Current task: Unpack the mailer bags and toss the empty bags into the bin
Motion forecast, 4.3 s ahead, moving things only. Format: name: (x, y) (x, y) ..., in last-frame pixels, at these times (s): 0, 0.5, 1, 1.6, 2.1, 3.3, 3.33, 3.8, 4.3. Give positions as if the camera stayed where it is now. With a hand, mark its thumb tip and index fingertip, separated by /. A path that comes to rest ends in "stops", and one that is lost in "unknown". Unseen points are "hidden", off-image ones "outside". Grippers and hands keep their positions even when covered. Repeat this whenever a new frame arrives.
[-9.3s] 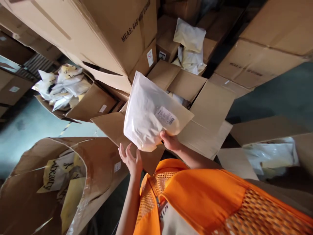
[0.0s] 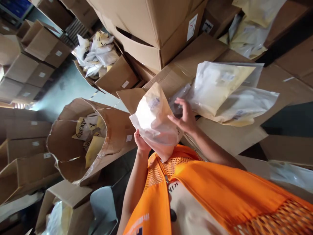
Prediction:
frosted white and yellow mailer bag: (156, 121) (167, 103) (183, 97) (182, 95) hidden (204, 94) stops
open cardboard box of mailer bags: (179, 98) (179, 98) (179, 98) (179, 98) (179, 98) (183, 91) (183, 90) (189, 87) (192, 91)
left hand: (138, 128)/(147, 122) (127, 132)/(143, 121) (129, 131)/(142, 121) (129, 132)/(142, 122) (151, 132)/(151, 129) (162, 138)/(153, 126) (163, 137)/(154, 124) (175, 119)/(166, 107) (155, 126)/(146, 118)
right hand: (167, 120)/(168, 107) (186, 110)/(175, 110) (168, 135)/(163, 127) (177, 126)/(171, 124) unknown

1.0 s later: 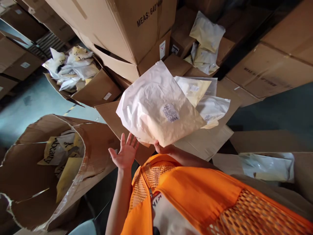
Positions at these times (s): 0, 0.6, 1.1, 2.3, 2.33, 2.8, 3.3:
frosted white and yellow mailer bag: (157, 108) (156, 106) hidden (177, 103) stops
open cardboard box of mailer bags: (166, 114) (166, 114) (166, 114) (160, 102) (160, 101) (164, 98) (167, 101)
left hand: (109, 146)/(124, 133) (109, 147)/(124, 134) (133, 144)/(133, 141) (145, 148)/(135, 137) (146, 147)/(137, 135) (154, 128)/(146, 117) (137, 137)/(127, 129)
right hand: (150, 145)/(145, 137) (157, 135)/(153, 133) unknown

